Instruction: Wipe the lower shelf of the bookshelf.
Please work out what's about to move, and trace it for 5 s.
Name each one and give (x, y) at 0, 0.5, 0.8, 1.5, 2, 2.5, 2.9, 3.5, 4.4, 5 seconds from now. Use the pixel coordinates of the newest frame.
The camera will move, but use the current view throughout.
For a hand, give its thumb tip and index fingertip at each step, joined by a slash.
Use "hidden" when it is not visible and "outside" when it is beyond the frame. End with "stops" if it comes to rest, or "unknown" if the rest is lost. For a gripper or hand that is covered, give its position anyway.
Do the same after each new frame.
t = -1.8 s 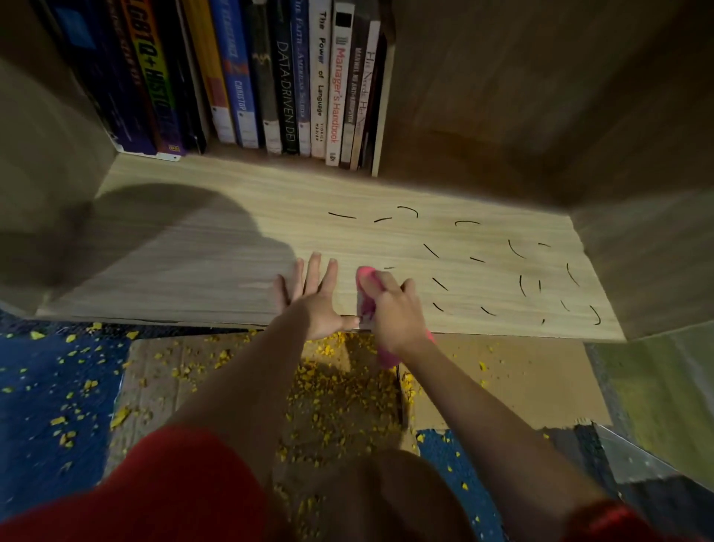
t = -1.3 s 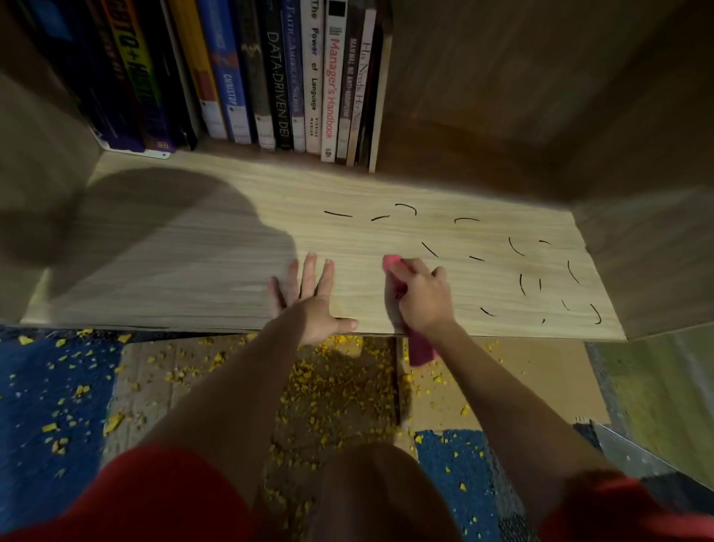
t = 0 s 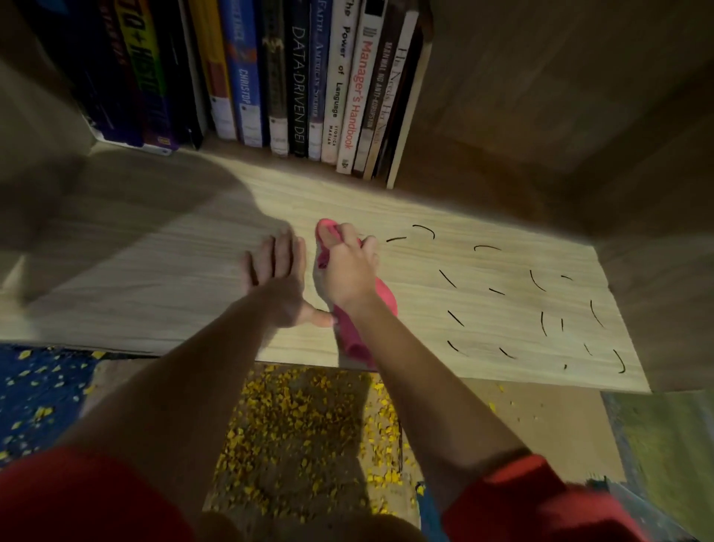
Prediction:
pink cloth: (350, 296) (372, 287) (368, 298) (354, 309) (346, 264) (323, 257) (327, 259) (322, 296) (320, 306) (353, 363)
left hand: (340, 321)/(297, 235) (338, 321)/(298, 235) (338, 322)/(296, 234) (339, 318)/(296, 234) (279, 312)/(240, 223) (276, 311)/(233, 220) (279, 306)/(235, 222) (281, 322)/(225, 247) (281, 323)/(228, 248) (280, 324)/(282, 288)
right hand: (325, 254)/(319, 226) (358, 247)/(345, 223) (352, 256)/(341, 228) (332, 276)/(317, 237) (334, 226)/(331, 199) (301, 217)/(296, 196) (301, 212)/(297, 203) (306, 259)/(289, 227) (295, 282)/(267, 244) (358, 347)/(334, 303)

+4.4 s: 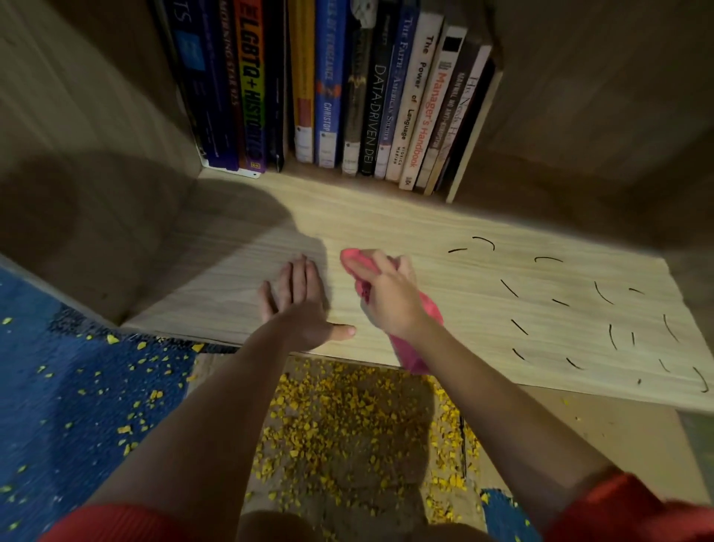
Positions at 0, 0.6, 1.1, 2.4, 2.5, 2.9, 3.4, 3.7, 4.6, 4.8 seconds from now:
pink cloth: (388, 313) (422, 367) (503, 409) (513, 418) (543, 420) (547, 393) (525, 408) (540, 388) (536, 387) (518, 368)
left hand: (356, 327)/(309, 258) (358, 327)/(358, 294) (434, 361)/(433, 324) (466, 383)/(471, 331) (464, 386)/(471, 332) (456, 394)/(472, 330) (480, 379)/(472, 329) (488, 357)/(472, 319) (489, 361)/(467, 294) (488, 362)/(466, 296)
right hand: (366, 290)/(342, 255) (427, 353)/(403, 310) (509, 386)/(494, 341) (516, 398)/(492, 356) (541, 386)/(518, 347) (560, 376)/(534, 335) (534, 399)/(515, 355) (553, 384)/(534, 343) (536, 354)/(510, 320) (519, 348)/(502, 318)

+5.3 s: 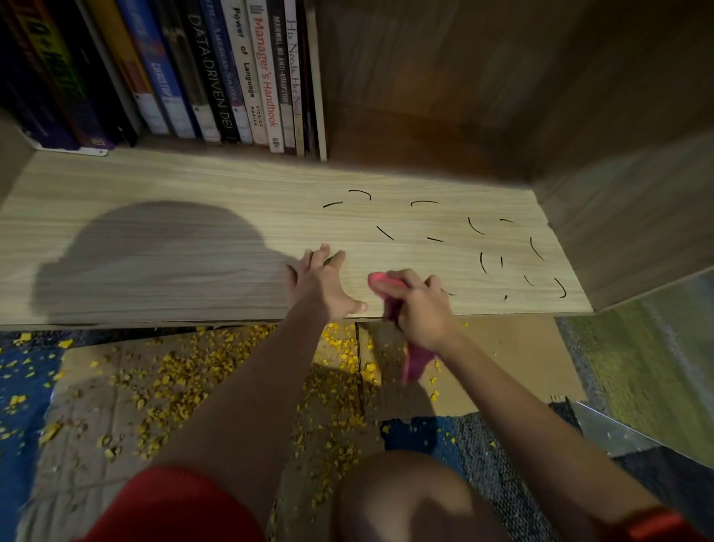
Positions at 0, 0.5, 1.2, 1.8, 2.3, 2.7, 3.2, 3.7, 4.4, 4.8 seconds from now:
pink cloth: (402, 322) (390, 295) (345, 296) (279, 233) (289, 233) (276, 218) (291, 241) (267, 214) (278, 225) (294, 255)
left hand: (365, 301)/(339, 244) (325, 292)/(323, 261) (344, 273)/(338, 239) (306, 227)/(305, 189) (323, 219)/(338, 202) (303, 203)/(323, 181) (329, 228)/(349, 213) (298, 197)/(313, 177) (311, 210)/(330, 187) (332, 244)/(350, 227)
right hand: (400, 300)/(376, 269) (384, 277)/(373, 264) (412, 275)/(395, 257) (358, 255)/(356, 240) (358, 256)/(357, 241) (357, 255)/(356, 240) (359, 256)/(357, 240) (358, 256)/(357, 241) (358, 255)/(357, 240) (368, 256)/(414, 221)

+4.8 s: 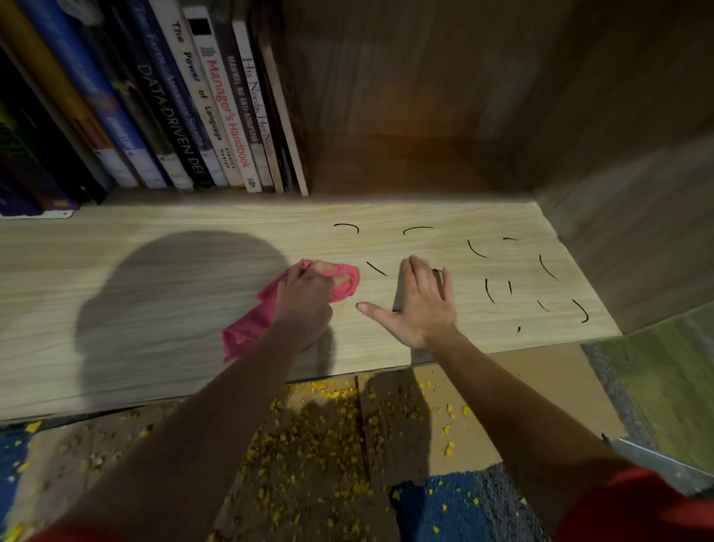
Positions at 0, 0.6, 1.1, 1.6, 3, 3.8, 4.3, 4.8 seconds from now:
pink cloth: (279, 304) (298, 274) (308, 278) (305, 291) (286, 256) (307, 261) (284, 244) (300, 252)
left hand: (319, 288)/(339, 266) (332, 251)/(354, 236) (351, 267)/(374, 254) (354, 284)/(372, 267) (322, 243)/(336, 217) (360, 251)/(371, 236) (319, 226)/(329, 208) (339, 238)/(361, 218)

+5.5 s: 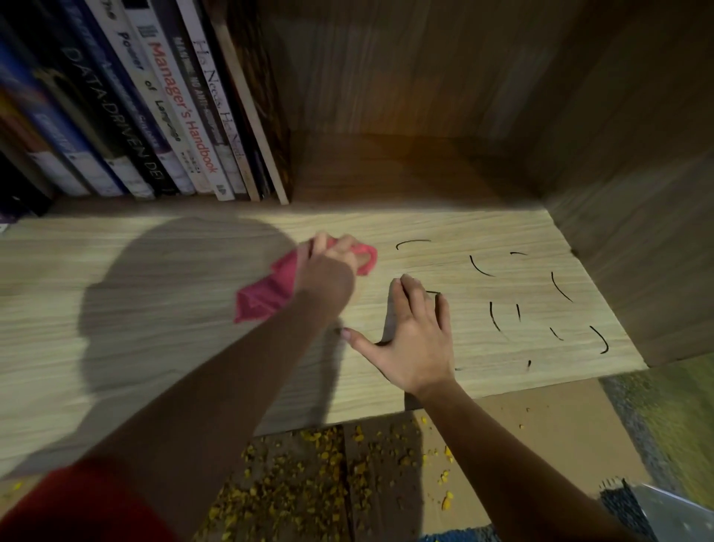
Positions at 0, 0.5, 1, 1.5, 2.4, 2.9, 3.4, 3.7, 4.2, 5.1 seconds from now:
pink cloth: (293, 277) (262, 253) (256, 257) (251, 330) (349, 448) (414, 423) (393, 415) (477, 428) (484, 411) (463, 399)
left hand: (340, 262)/(368, 240) (297, 236)/(317, 212) (296, 242)/(309, 223) (299, 308)/(305, 292) (346, 421)/(365, 387) (397, 379)/(415, 360) (332, 410)/(338, 382) (390, 400)/(397, 353) (382, 382)/(372, 334) (387, 382)/(368, 333)
right hand: (345, 329)/(396, 272) (344, 325)/(396, 269) (344, 327)/(396, 268) (361, 328)/(396, 275) (441, 490)/(443, 431) (464, 391)/(448, 363) (389, 398)/(370, 353) (476, 407)/(449, 368) (485, 388)/(455, 352) (452, 380)/(431, 345)

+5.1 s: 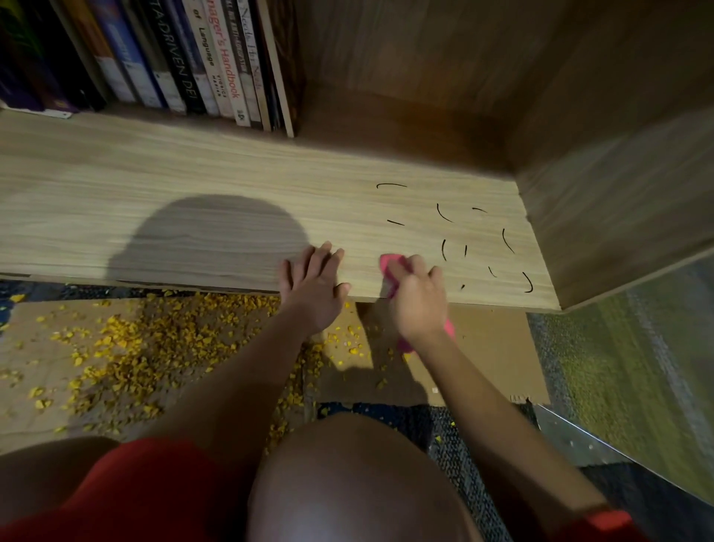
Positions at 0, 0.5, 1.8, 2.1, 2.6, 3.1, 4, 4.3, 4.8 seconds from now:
pink cloth: (404, 302) (420, 308) (455, 331) (460, 329) (480, 333) (476, 306) (488, 324) (496, 293) (515, 339)
left hand: (347, 278)/(339, 242) (345, 276)/(341, 241) (405, 290)/(414, 264) (404, 296)/(409, 269) (412, 297)/(404, 279) (434, 293)/(439, 272) (439, 293)/(440, 269) (433, 291)/(437, 272) (447, 295)/(438, 284)
right hand: (397, 285)/(387, 260) (426, 286)/(412, 263) (463, 312)/(447, 282) (460, 316)/(450, 282) (477, 301)/(468, 274) (480, 305)/(464, 281) (497, 306)/(488, 276) (494, 291)/(489, 267) (529, 317)/(521, 281)

